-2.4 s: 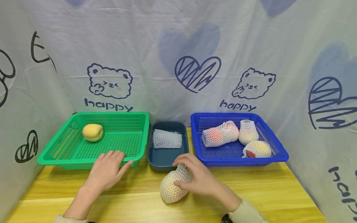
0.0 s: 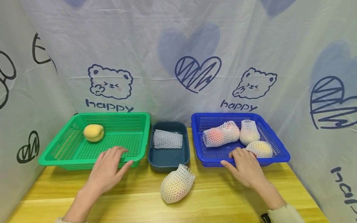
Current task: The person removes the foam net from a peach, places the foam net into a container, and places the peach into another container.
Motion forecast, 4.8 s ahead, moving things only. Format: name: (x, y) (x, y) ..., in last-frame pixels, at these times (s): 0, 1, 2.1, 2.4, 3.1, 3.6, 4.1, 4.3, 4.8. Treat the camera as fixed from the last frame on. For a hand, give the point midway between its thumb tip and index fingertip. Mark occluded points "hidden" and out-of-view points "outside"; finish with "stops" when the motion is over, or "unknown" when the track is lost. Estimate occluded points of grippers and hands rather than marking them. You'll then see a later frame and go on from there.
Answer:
yellow peach: (174, 188) (174, 188) (178, 185) (178, 185) (176, 179) (172, 160) (171, 149) stops
white foam net: (177, 185) (177, 185) (182, 184) (182, 183) (180, 177) (176, 157) (175, 146) stops
left hand: (132, 153) (167, 175) (180, 182) (179, 183) (176, 177) (174, 158) (172, 148) stops
right hand: (223, 157) (223, 158) (223, 157) (223, 157) (223, 158) (223, 158) (221, 155) (217, 146) (192, 138)

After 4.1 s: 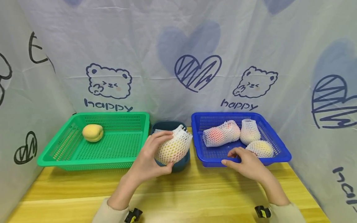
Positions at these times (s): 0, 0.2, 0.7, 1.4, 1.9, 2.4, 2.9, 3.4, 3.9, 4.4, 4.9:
yellow peach: (171, 150) (169, 149) (170, 151) (171, 152) (173, 150) (178, 141) (177, 140) (174, 142) (166, 148) (164, 147) (163, 147)
white foam net: (175, 147) (173, 146) (174, 148) (174, 149) (177, 146) (181, 139) (181, 138) (177, 142) (174, 147) (174, 146) (176, 143)
left hand: (172, 149) (170, 148) (171, 150) (171, 150) (173, 149) (163, 140) (164, 143) (165, 143) (169, 148) (167, 148) (164, 146)
right hand: (221, 155) (217, 146) (192, 138) (174, 142) (177, 140) (184, 136) (185, 136) (180, 137) (173, 141) (175, 141) (178, 139)

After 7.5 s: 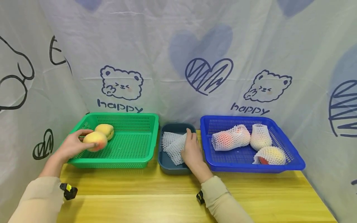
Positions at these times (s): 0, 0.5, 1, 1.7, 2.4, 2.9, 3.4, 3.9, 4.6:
left hand: (99, 135) (101, 138) (101, 141) (100, 141) (97, 132) (97, 132) (118, 139) (136, 153) (140, 160)
right hand: (183, 138) (180, 148) (175, 149) (175, 146) (174, 140) (184, 135) (206, 132) (234, 136) (262, 141)

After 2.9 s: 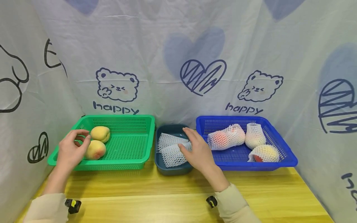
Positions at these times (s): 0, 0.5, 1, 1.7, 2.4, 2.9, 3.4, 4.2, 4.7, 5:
yellow peach: (267, 155) (267, 155) (267, 155) (263, 154) (262, 153) (263, 154) (262, 154) (262, 145) (250, 136) (238, 137)
white foam net: (264, 154) (264, 154) (264, 154) (259, 153) (259, 153) (260, 154) (259, 154) (257, 147) (245, 138) (233, 139)
left hand: (93, 134) (114, 141) (133, 154) (137, 161) stops
right hand: (180, 135) (202, 132) (229, 135) (256, 139) (252, 143) (250, 149) (248, 149) (248, 138) (239, 130) (229, 131)

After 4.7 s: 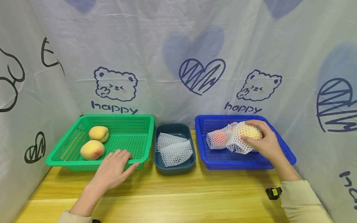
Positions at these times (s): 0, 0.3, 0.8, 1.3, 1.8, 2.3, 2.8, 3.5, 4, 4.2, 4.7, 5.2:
yellow peach: (249, 136) (238, 136) (212, 142) (196, 147) (188, 146) (188, 147) (184, 148) (181, 165) (180, 186) (181, 185) (192, 182) (218, 211)
white foam net: (244, 138) (232, 139) (207, 145) (191, 150) (183, 150) (184, 150) (180, 149) (177, 166) (177, 190) (179, 190) (190, 192) (219, 207)
left hand: (136, 160) (136, 161) (137, 158) (158, 148) (179, 151) (183, 156) (179, 150) (173, 162) (146, 154) stops
right hand: (238, 129) (228, 130) (204, 138) (189, 142) (184, 140) (183, 141) (178, 143) (174, 160) (172, 183) (174, 183) (181, 175) (217, 156)

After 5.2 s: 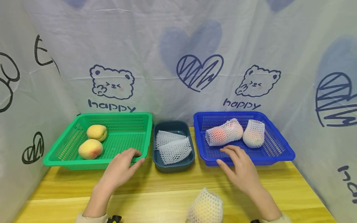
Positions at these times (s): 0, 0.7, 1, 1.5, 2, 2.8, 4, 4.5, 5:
yellow peach: (206, 212) (206, 212) (206, 212) (206, 212) (224, 214) (202, 173) (179, 153) (192, 139) (193, 139)
white foam net: (205, 208) (205, 208) (205, 208) (205, 208) (231, 213) (206, 174) (182, 151) (187, 140) (187, 141)
left hand: (144, 155) (168, 157) (198, 171) (223, 203) (223, 220) (200, 175) (183, 153) (172, 139) (173, 143)
right hand: (216, 154) (219, 156) (219, 156) (219, 156) (219, 157) (220, 150) (179, 146) (194, 136) (194, 137)

